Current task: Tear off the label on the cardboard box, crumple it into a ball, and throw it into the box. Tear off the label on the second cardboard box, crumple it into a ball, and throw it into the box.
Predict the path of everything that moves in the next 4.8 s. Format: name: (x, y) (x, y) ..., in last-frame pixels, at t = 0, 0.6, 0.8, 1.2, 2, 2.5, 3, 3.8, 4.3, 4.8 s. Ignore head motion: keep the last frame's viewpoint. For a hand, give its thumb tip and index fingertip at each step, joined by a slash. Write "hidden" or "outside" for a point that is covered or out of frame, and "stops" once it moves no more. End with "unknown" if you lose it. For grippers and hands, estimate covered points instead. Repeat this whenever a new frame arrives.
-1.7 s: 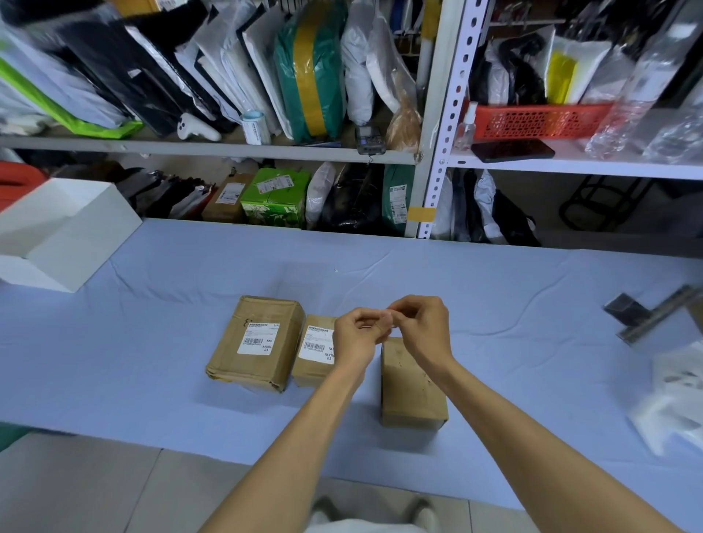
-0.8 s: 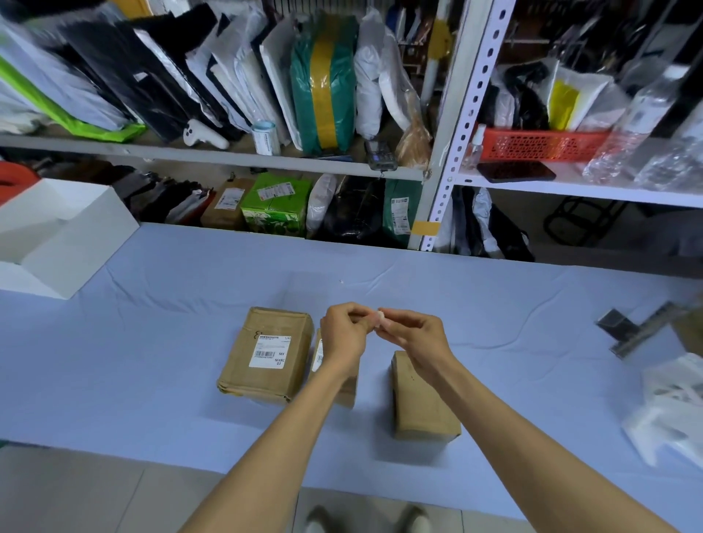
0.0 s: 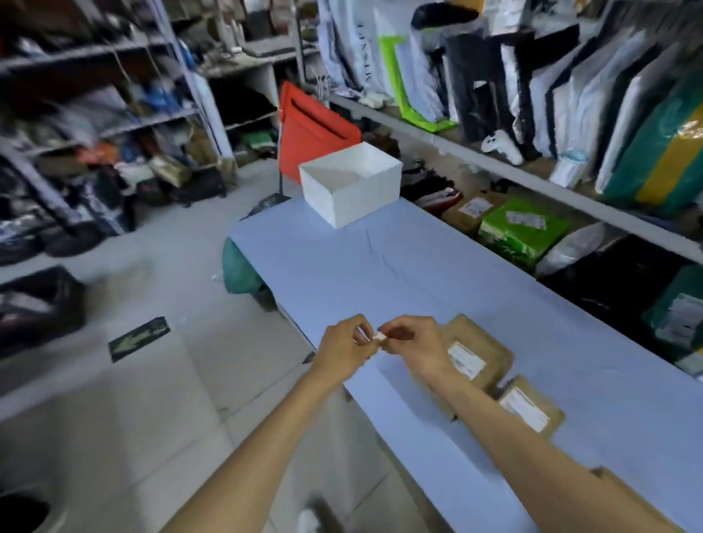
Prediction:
crumpled white paper label: (380, 336) (260, 252) (264, 232) (300, 186) hidden hidden hidden hidden hidden hidden
left hand: (383, 339)/(372, 341) (260, 252)/(251, 256) (265, 233)/(258, 235) (300, 184)/(294, 188) (323, 138)/(326, 133) (325, 141)/(327, 140) (359, 187)/(359, 189) (477, 342)/(476, 347) (534, 380)/(540, 378) (511, 419)/(525, 389)
right hand: (380, 346)/(380, 337) (267, 260)/(261, 251) (270, 240)/(265, 230) (303, 191)/(301, 186) (338, 130)/(334, 137) (338, 131)/(339, 147) (371, 173)/(373, 193) (518, 390)/(538, 407) (562, 422)/(581, 432) (530, 430)/(559, 429)

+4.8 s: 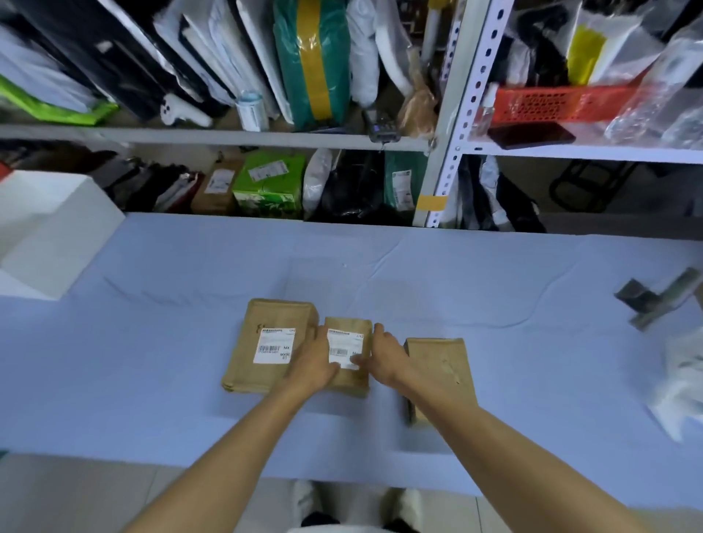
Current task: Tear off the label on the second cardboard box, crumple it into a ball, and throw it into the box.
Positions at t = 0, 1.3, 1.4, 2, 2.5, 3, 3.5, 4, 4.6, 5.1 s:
small cardboard box with white label: (347, 353) (367, 357) stops
left hand: (335, 362)/(332, 328) (363, 390)/(349, 337) (364, 389)/(350, 336) (365, 389)/(351, 333) (362, 389)/(354, 338) (362, 387)/(349, 334) (360, 385)/(349, 333) (362, 385)/(350, 333) (361, 386)/(353, 335) (354, 365)/(349, 331)
right hand: (352, 358)/(371, 336) (371, 396)/(384, 340) (372, 395)/(385, 338) (378, 397)/(384, 341) (378, 397)/(390, 339) stops

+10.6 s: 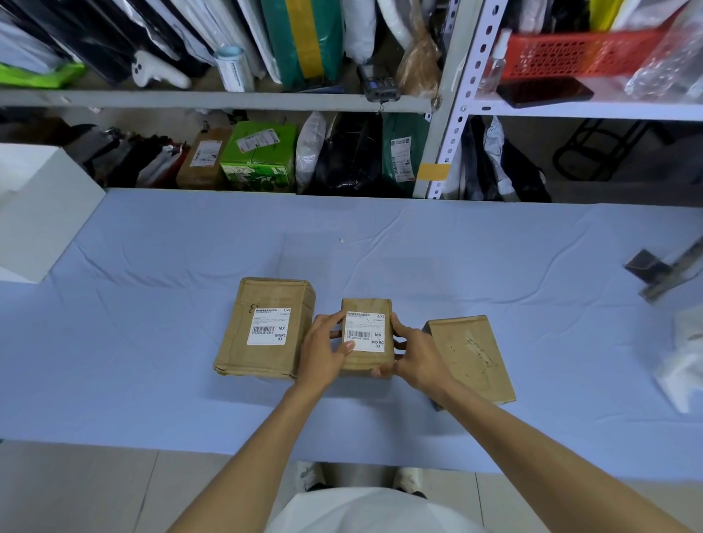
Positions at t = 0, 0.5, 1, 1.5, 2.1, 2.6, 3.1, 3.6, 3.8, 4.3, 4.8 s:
left hand: (353, 342)/(347, 311) (352, 341)/(347, 311) (351, 341)/(353, 329) (354, 339)/(349, 310) (352, 342)/(351, 314) (353, 340)/(350, 312) (354, 341)/(350, 312) (351, 349)/(351, 320) (345, 348)/(349, 314) (346, 339)/(348, 318) (348, 354)/(342, 318)

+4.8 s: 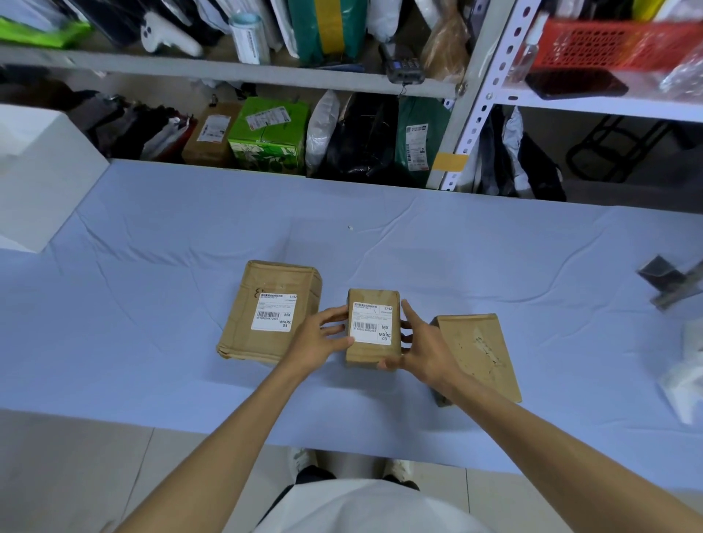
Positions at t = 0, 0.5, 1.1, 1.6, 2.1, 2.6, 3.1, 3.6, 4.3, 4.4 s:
left hand: (353, 345)/(349, 307) (354, 348)/(349, 310) (353, 346)/(350, 317) (352, 344)/(349, 319) (351, 351)/(348, 322) (351, 344)/(347, 324) (352, 343)/(348, 325) (353, 340)/(354, 331) (354, 333)/(352, 337) (352, 332)/(351, 337)

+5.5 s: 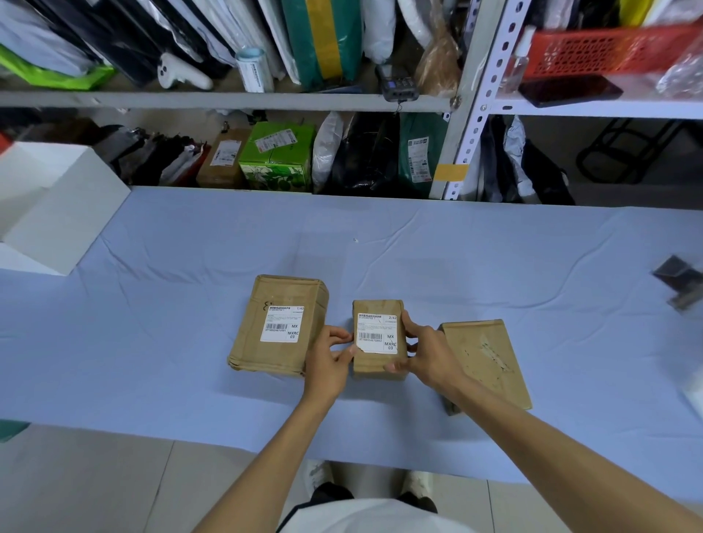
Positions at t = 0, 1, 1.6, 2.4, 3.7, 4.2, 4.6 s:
left hand: (355, 347)/(348, 337) (357, 352)/(356, 350) (358, 344)/(359, 350) (361, 345)/(358, 345) (355, 326)/(355, 325) stops
right hand: (388, 369)/(405, 311) (389, 371)/(403, 313) (387, 371)/(402, 309) (374, 373)/(425, 311) (385, 342)/(418, 324) (388, 339)/(411, 313) (393, 335)/(413, 305)

